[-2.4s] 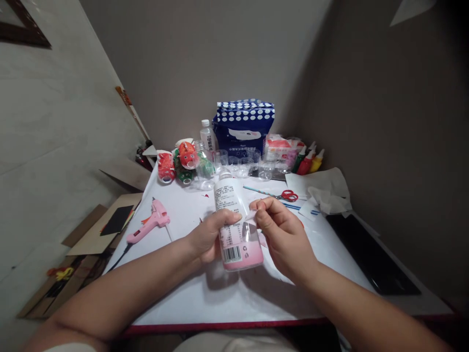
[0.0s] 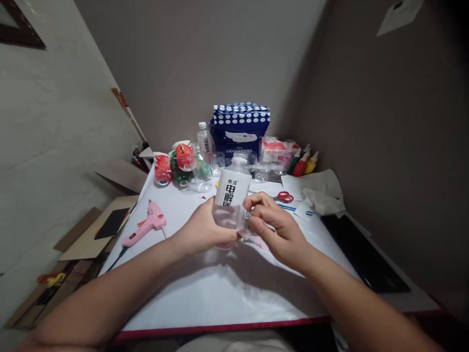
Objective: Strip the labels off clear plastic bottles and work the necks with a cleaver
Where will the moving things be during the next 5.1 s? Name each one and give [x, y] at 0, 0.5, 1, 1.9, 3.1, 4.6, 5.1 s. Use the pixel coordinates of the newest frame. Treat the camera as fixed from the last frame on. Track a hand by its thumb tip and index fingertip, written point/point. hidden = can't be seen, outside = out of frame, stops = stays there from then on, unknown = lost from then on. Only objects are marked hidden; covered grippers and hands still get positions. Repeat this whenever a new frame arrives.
clear plastic bottle: [232, 200] [215, 191] [233, 206] [217, 209] [216, 222] [161, 209] [186, 230]
white and pink bottle label: [232, 192] [222, 176] [240, 192] [241, 198] [263, 214] [291, 202] [252, 223]
left hand: [245, 232]/[241, 211] [203, 213]/[229, 199] [234, 218]/[245, 206] [208, 209]/[237, 211] [222, 223]/[238, 219] [154, 216]/[198, 198] [175, 250]/[209, 232]
right hand: [249, 221]/[251, 237] [262, 193]/[272, 191] [250, 206]/[251, 218] [258, 215]/[257, 186] [270, 195]/[267, 191] [266, 199]/[278, 202] unknown

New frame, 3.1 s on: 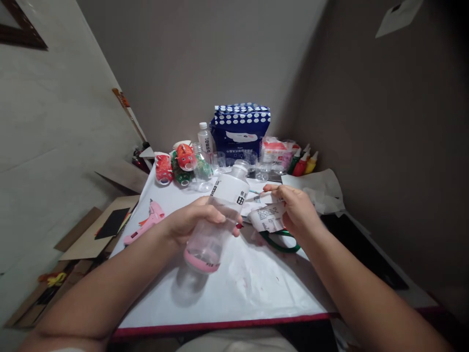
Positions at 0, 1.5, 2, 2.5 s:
clear plastic bottle: [218, 219] [165, 206] [189, 227] [192, 183]
white and pink bottle label: [264, 212] [292, 200] [253, 220] [207, 244]
left hand: [224, 220]/[240, 217] [158, 212]/[200, 196] [178, 246]/[212, 229] [203, 181]/[208, 177]
right hand: [271, 194]/[268, 190] [267, 198]/[279, 201] unknown

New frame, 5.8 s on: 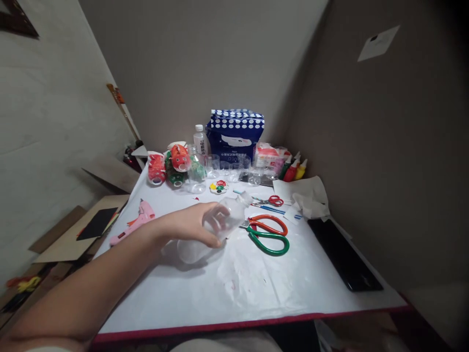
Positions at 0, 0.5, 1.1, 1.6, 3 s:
clear plastic bottle: [213, 229] [217, 256] [258, 207] [211, 194] [149, 157]
large scissors with red and green handles: [262, 232] [262, 232] [262, 232] [262, 232] [263, 252]
left hand: [219, 247]/[228, 219] [214, 291]/[237, 250] [213, 208]/[219, 201] [207, 188]/[230, 198] [153, 158]/[171, 164]

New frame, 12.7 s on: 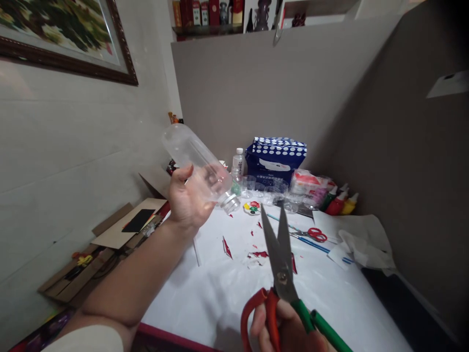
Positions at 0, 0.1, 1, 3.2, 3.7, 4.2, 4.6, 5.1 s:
clear plastic bottle: [199, 166] [202, 169] [254, 201] [207, 160] [204, 160] [202, 161] [225, 180] [231, 192]
large scissors with red and green handles: hidden [294, 279] [309, 259] [302, 293] stops
crumpled white tissue: [363, 251] [363, 251] [363, 251] [352, 239] [233, 295] [207, 320] [270, 257] [247, 254]
left hand: [192, 163]/[214, 167] [197, 166]/[215, 169] [257, 225]/[271, 213] [217, 167]/[221, 173] unknown

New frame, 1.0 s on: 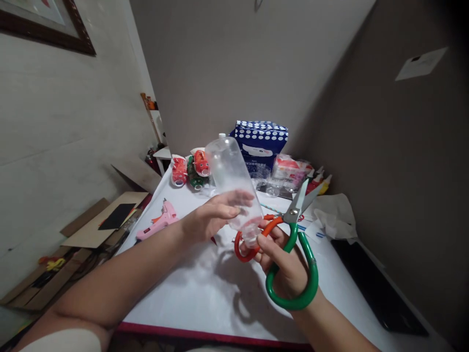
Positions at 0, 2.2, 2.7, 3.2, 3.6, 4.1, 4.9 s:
clear plastic bottle: [234, 188] [179, 144] [175, 144] [172, 144] [200, 166] [209, 179] [192, 168]
large scissors with red and green handles: [287, 240] [280, 272] stops
crumpled white tissue: [335, 224] [324, 217] [215, 283] [188, 312] [251, 243] [228, 242] [238, 223]
left hand: [236, 212]/[251, 199] [191, 152]/[198, 159] unknown
right hand: [259, 235]/[261, 225] [323, 204]/[327, 204] [230, 274]/[219, 276] [202, 333]/[200, 335] [248, 224]/[245, 221] [233, 240]/[228, 217] [237, 223]/[233, 224]

